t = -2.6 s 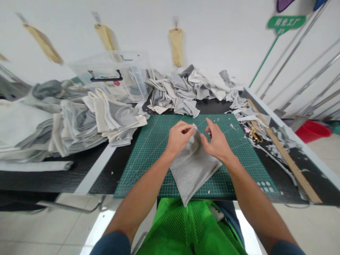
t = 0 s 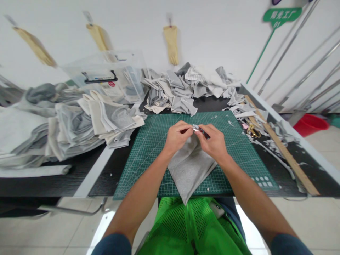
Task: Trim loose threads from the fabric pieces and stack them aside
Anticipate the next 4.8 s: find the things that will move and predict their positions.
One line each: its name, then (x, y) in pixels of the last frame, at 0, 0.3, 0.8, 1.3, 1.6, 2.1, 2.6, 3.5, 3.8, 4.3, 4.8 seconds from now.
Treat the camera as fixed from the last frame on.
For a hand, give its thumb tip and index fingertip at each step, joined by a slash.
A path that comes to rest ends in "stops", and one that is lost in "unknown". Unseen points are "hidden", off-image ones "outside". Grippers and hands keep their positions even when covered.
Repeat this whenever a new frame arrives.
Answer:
black thread snips: (202, 131) (202, 131) (202, 132) (203, 132) (208, 128) (203, 131) (207, 129) (202, 132) stops
left hand: (193, 129)/(195, 129) (193, 130)/(196, 130) (194, 129)/(195, 129) (194, 129)/(196, 130) (194, 130)/(195, 130) (194, 132)/(195, 133) (195, 132)/(193, 133) (193, 131)/(189, 126) stops
right hand: (197, 132)/(195, 128) (197, 132)/(195, 129) (197, 132)/(195, 130) (199, 131)/(196, 131) (203, 128)/(202, 125) (196, 133)/(196, 132) (201, 129)/(201, 126) (196, 133)/(196, 130) (197, 133)/(195, 130) (198, 132)/(196, 131) (197, 135)/(195, 132)

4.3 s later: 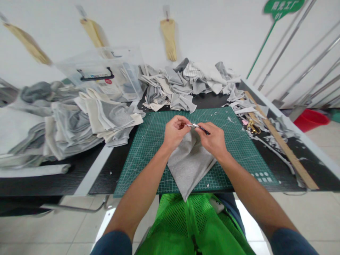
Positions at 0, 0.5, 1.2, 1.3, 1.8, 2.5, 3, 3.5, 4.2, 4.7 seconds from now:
light grey fabric piece: (190, 162) (191, 162) (191, 162) (191, 162) (191, 163) (191, 162) (191, 160) (186, 152) (188, 152) (193, 159)
black thread snips: (202, 129) (202, 130) (200, 131) (201, 130) (201, 131) (200, 131) (208, 125) (203, 135) (204, 133) (202, 130)
left hand: (192, 127)/(188, 123) (191, 127)/(187, 123) (190, 129)/(188, 124) (191, 128)/(189, 124) (191, 129)/(189, 125) (191, 128)/(189, 125) (190, 127)/(187, 123) (175, 120)/(174, 116) (170, 127)/(175, 124) (192, 136)/(198, 125)
right hand: (197, 129)/(195, 128) (195, 132)/(194, 129) (195, 132)/(193, 130) (195, 131)/(193, 129) (195, 132)/(193, 129) (195, 132)/(193, 130) (202, 124)/(201, 123) (197, 140)/(201, 140) (200, 138)/(205, 135) (195, 134)/(194, 125)

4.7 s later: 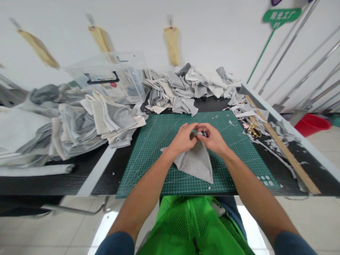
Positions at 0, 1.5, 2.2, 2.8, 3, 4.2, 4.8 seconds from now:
black thread snips: (203, 132) (209, 129) (206, 130) (206, 133) (204, 133) (210, 130) (211, 129)
left hand: (194, 138)/(200, 128) (201, 135)/(196, 136) (198, 129)/(197, 129) (197, 130)/(196, 129) (198, 131)/(196, 130) (196, 131)/(196, 130) (197, 135)/(196, 134)
right hand: (197, 136)/(196, 128) (200, 129)/(201, 128) (200, 132)/(201, 126) (199, 133)/(195, 128) (198, 135)/(194, 130) (202, 130)/(201, 127) (200, 129)/(197, 129)

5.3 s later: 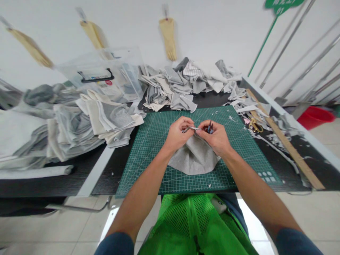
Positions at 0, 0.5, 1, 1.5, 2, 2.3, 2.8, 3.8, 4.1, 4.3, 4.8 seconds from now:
light grey fabric piece: (194, 156) (192, 156) (193, 157) (192, 158) (193, 151) (192, 152) (191, 153) (191, 148) stops
black thread snips: (210, 127) (207, 126) (205, 128) (204, 129) (208, 125) (205, 127) (203, 131) stops
left hand: (196, 130)/(193, 125) (195, 128)/(194, 127) (194, 126)/(194, 125) (197, 129)/(194, 125) (194, 126)/(193, 129) (194, 127)/(192, 129) (193, 126)/(185, 121) (187, 127)/(189, 123) (187, 126)/(189, 123) (186, 126)/(188, 122) (189, 128)/(192, 125)
right hand: (196, 131)/(198, 131) (203, 128)/(200, 122) (199, 129)/(196, 121) (200, 128)/(194, 123) (202, 124)/(199, 120) (199, 129)/(195, 123) (197, 132)/(192, 128) stops

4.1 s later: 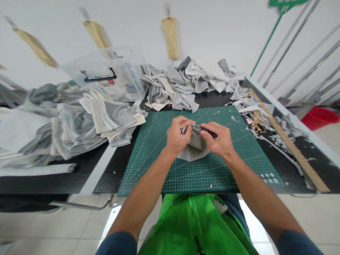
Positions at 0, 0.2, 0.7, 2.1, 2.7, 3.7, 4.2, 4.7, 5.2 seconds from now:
light grey fabric piece: (194, 147) (194, 147) (195, 148) (192, 148) (190, 151) (191, 139) (189, 132) (167, 130) (124, 111)
black thread snips: (208, 131) (208, 131) (206, 131) (207, 132) (215, 123) (210, 129) (211, 121) (178, 115) (146, 116)
left hand: (189, 126)/(191, 123) (188, 126)/(190, 122) (191, 128)/(194, 125) (192, 121)/(188, 119) (186, 133)/(187, 134) (174, 132)/(178, 120) (174, 121)/(173, 123) (166, 136)/(167, 126) (118, 118)/(113, 113)
right hand: (201, 132)/(197, 129) (201, 131)/(198, 129) (200, 132)/(196, 130) (196, 138)/(199, 136) (207, 127)/(209, 121) (205, 133)/(204, 130) (203, 122)/(206, 126) (168, 115)/(172, 118) (143, 118)/(142, 113)

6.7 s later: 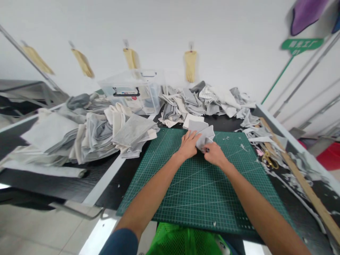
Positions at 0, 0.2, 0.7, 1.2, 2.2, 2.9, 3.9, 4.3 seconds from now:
black thread snips: (206, 149) (216, 154) (215, 156) (220, 153) (215, 164) (219, 157) (223, 157) (225, 155)
light grey fabric piece: (202, 134) (203, 146) (206, 163) (199, 164) (196, 164) (201, 169) stops
left hand: (194, 149)/(201, 136) (193, 157)/(199, 157) (204, 159)/(204, 151) (188, 151)/(186, 149) (190, 146)/(187, 144) (204, 161)/(203, 153) (201, 151)/(198, 156) (209, 156)/(201, 159)
right hand: (207, 154)/(203, 155) (212, 156)/(210, 159) (211, 157)/(212, 158) (215, 151)/(212, 154) (205, 167)/(209, 174) (210, 155)/(206, 155) (212, 155)/(210, 151) (214, 152)/(212, 154)

